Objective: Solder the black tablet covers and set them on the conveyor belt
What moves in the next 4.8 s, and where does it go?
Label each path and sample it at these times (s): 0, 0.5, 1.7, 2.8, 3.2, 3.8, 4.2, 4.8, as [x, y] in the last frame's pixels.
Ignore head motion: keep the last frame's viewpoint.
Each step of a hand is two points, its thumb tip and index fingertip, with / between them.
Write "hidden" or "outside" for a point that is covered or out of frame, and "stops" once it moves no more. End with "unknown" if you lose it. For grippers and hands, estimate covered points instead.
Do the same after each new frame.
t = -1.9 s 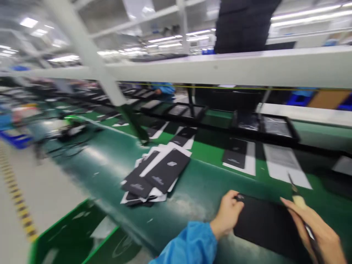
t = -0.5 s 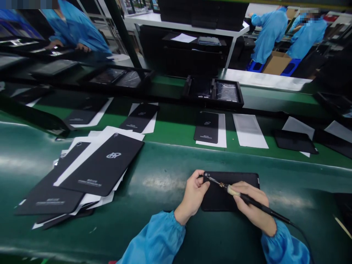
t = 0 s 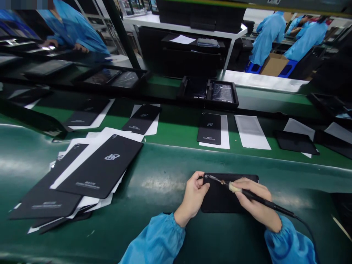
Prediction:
soldering iron: [243, 192] [242, 191] [238, 199] [341, 180] [349, 183] [313, 175] [256, 171] [244, 171]
black tablet cover: [229, 193] [229, 193] [230, 190] [265, 153] [295, 134] stops
black tablet cover: [210, 128] [210, 128] [210, 128] [210, 128] [239, 124] [232, 123] [236, 177] [219, 197]
left hand: [214, 184]/[207, 178] [214, 184]/[208, 178] [213, 182]/[207, 178] [248, 140]/[240, 139] [244, 140]/[233, 126] [233, 134]/[225, 124] [216, 180]/[219, 170] [206, 181]/[203, 171]
right hand: [237, 192]/[233, 190] [236, 190]/[231, 187] [234, 196]/[229, 193] [346, 178]/[339, 172] outside/[348, 176] [304, 171]/[296, 163] [241, 174]/[244, 169] [237, 184]/[238, 179]

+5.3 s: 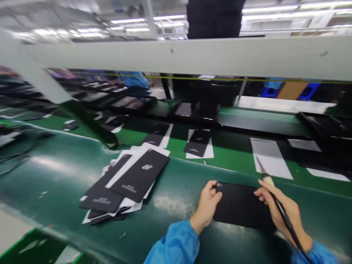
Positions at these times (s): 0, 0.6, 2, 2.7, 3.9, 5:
soldering iron: [272, 191] [269, 219] [263, 210] [261, 210] [258, 220] outside
black tablet cover: [244, 205] [248, 211] [249, 213] [248, 212] [250, 209] [297, 167]
left hand: [227, 194]/[220, 187] [232, 197]/[225, 193] [232, 198]/[225, 193] [231, 198]/[225, 194] [232, 197]/[224, 193] [267, 155]/[261, 151]
right hand: [265, 196]/[260, 185] [264, 219]/[260, 213] [255, 208]/[248, 205] [253, 210]/[247, 206] [253, 218]/[248, 213] outside

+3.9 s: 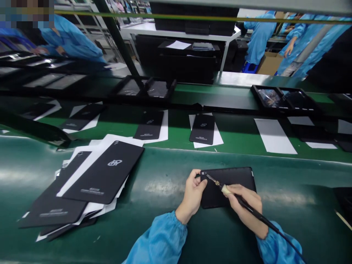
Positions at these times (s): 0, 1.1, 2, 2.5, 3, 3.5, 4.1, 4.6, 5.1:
soldering iron: [235, 197] [344, 175] [266, 169] [256, 177] [265, 169] [281, 180] [254, 195] [261, 195] [265, 183]
black tablet cover: [228, 187] [289, 138] [290, 142] stops
black tablet cover: [202, 128] [202, 128] [207, 158] [215, 164] [231, 182] [228, 181] [229, 179] [232, 181] [229, 185]
left hand: [211, 180]/[204, 176] [244, 133]/[239, 130] [208, 161]/[209, 157] [218, 177]/[210, 165] [214, 178]/[213, 171] [211, 178]/[205, 173] [214, 199]/[219, 200] [215, 198]/[224, 193] [211, 179]/[205, 175]
right hand: [230, 195]/[226, 192] [350, 174]/[343, 170] [258, 170]/[254, 161] [245, 177]/[243, 171] [257, 170]/[254, 164] [277, 177]/[272, 168] [237, 198]/[235, 203] [241, 196]/[240, 198] [261, 182]/[256, 172]

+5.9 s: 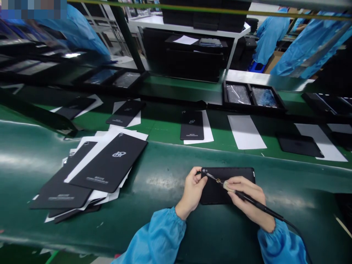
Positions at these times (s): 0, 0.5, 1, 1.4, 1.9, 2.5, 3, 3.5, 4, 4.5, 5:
soldering iron: [238, 192] [235, 189] [239, 185] [243, 186] [237, 186] [238, 195] [235, 194] [279, 172] [348, 185] [323, 181] [302, 174]
black tablet cover: [227, 186] [227, 186] [228, 188] [229, 188] [229, 188] [229, 187] [229, 187] [231, 181] [284, 140] [298, 142] [298, 142]
black tablet cover: [192, 125] [192, 125] [192, 125] [192, 125] [192, 125] [192, 125] [192, 125] [192, 125] [192, 125] [228, 125] [228, 115]
left hand: [211, 177]/[205, 173] [211, 177]/[205, 174] [212, 178]/[206, 175] [212, 178]/[206, 175] [212, 178]/[206, 175] [212, 178]/[205, 174] [212, 178]/[205, 174] [211, 175]/[205, 170] [248, 131]/[242, 128] [229, 140]/[223, 125] [224, 131]/[218, 120]
right hand: [231, 193]/[226, 190] [230, 190]/[225, 187] [232, 185]/[228, 183] [234, 185]/[230, 183] [230, 185]/[226, 183] [234, 189]/[232, 189] [232, 189]/[228, 189] [271, 173]/[269, 169] outside/[350, 181] [330, 177]/[323, 173] [301, 170]/[297, 165]

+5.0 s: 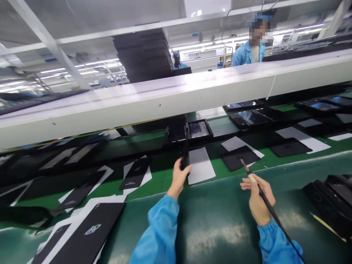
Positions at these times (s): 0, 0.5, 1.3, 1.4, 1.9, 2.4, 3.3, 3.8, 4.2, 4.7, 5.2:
soldering iron: [256, 185] [216, 198] [225, 190] [227, 191] [209, 222] [203, 229] [201, 221] [201, 221] [198, 222] [201, 229] [199, 232]
black tablet cover: [185, 155] [185, 199] [202, 218] [201, 220] [208, 223] stops
left hand: [189, 168]/[184, 159] [183, 205]/[178, 196] [177, 214]/[177, 206] [177, 214]/[177, 208] [180, 218]/[179, 215] stops
right hand: [252, 182]/[252, 177] [208, 207]/[207, 201] [220, 191]/[217, 182] [222, 190]/[221, 179] [205, 223]/[202, 220] [200, 230]/[193, 229] [196, 223]/[189, 222] [196, 224]/[190, 222] [193, 225]/[188, 223] [198, 226]/[193, 226] [195, 231]/[190, 229]

